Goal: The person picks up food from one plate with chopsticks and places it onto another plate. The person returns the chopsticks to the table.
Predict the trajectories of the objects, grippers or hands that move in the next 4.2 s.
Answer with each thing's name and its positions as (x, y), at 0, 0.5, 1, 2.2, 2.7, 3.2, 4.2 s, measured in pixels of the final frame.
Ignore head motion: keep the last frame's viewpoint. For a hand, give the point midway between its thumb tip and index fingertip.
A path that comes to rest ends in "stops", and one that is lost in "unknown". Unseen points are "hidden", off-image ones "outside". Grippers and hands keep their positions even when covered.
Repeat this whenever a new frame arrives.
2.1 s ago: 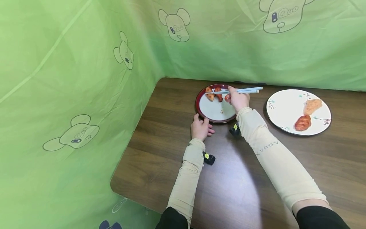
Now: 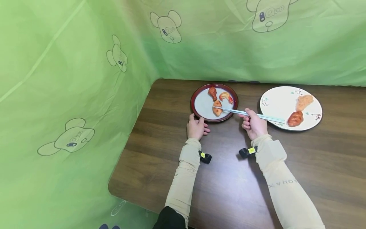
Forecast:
pair of light blue chopsticks: (248, 114) (250, 116) (250, 117) (295, 114) (322, 116) (323, 116) (321, 112)
orange spotted chicken wing: (217, 108) (219, 108) (219, 108) (261, 92) (285, 93) (286, 98) (286, 96)
right hand: (247, 111) (249, 114) (250, 114) (296, 108) (326, 110) (328, 109) (327, 105)

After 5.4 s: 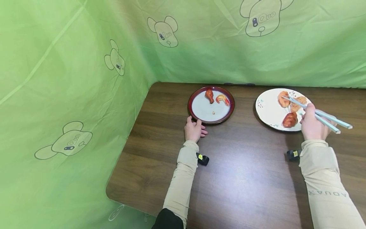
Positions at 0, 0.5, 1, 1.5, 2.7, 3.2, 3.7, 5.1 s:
pair of light blue chopsticks: (313, 112) (315, 113) (293, 111) (267, 110) (246, 103) stops
right hand: (315, 106) (313, 106) (289, 105) (263, 108) (245, 102) (243, 102) (243, 103) (245, 105)

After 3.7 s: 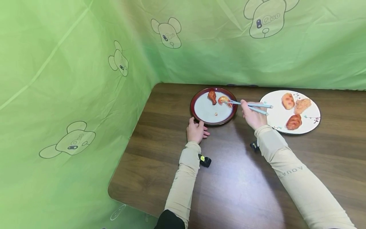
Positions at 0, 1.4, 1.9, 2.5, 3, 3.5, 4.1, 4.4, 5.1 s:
pair of light blue chopsticks: (247, 105) (248, 106) (251, 106) (256, 106) (272, 103) (300, 107) (316, 116) (316, 120) (312, 122)
curved shrimp: (225, 100) (225, 100) (226, 99) (230, 97) (241, 90) (264, 90) (279, 98) (279, 102) (279, 105)
right hand: (246, 105) (248, 106) (250, 106) (255, 106) (271, 102) (298, 102) (315, 113) (314, 116) (310, 118)

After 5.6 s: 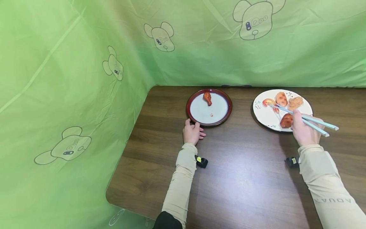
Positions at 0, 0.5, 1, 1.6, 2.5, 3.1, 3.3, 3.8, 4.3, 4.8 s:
pair of light blue chopsticks: (301, 118) (302, 117) (305, 116) (292, 113) (251, 113) (243, 110) (238, 108) (228, 106) (224, 104) (223, 103)
right hand: (301, 114) (300, 113) (302, 111) (288, 111) (247, 111) (239, 108) (235, 107) (227, 106) (225, 103) (223, 103)

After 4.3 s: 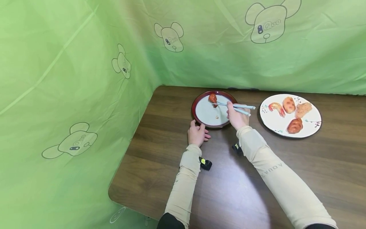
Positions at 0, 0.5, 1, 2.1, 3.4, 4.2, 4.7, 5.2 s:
pair of light blue chopsticks: (232, 106) (230, 105) (230, 106) (233, 108) (246, 109) (269, 113) (292, 121) (311, 130)
reddish-brown chicken drumstick: (213, 99) (212, 99) (212, 99) (213, 100) (220, 97) (238, 96) (259, 100) (274, 106)
right hand: (232, 106) (230, 105) (231, 105) (234, 107) (244, 108) (267, 112) (291, 118) (308, 128)

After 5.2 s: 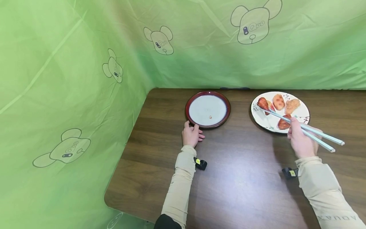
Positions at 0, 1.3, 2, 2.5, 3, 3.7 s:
pair of light blue chopsticks: (299, 126) (302, 133) (306, 132) (308, 131) (311, 131) (255, 162)
reddish-brown chicken drumstick: (263, 104) (265, 115) stops
right hand: (296, 124) (301, 132) (303, 129) (304, 129) (305, 130) (254, 159)

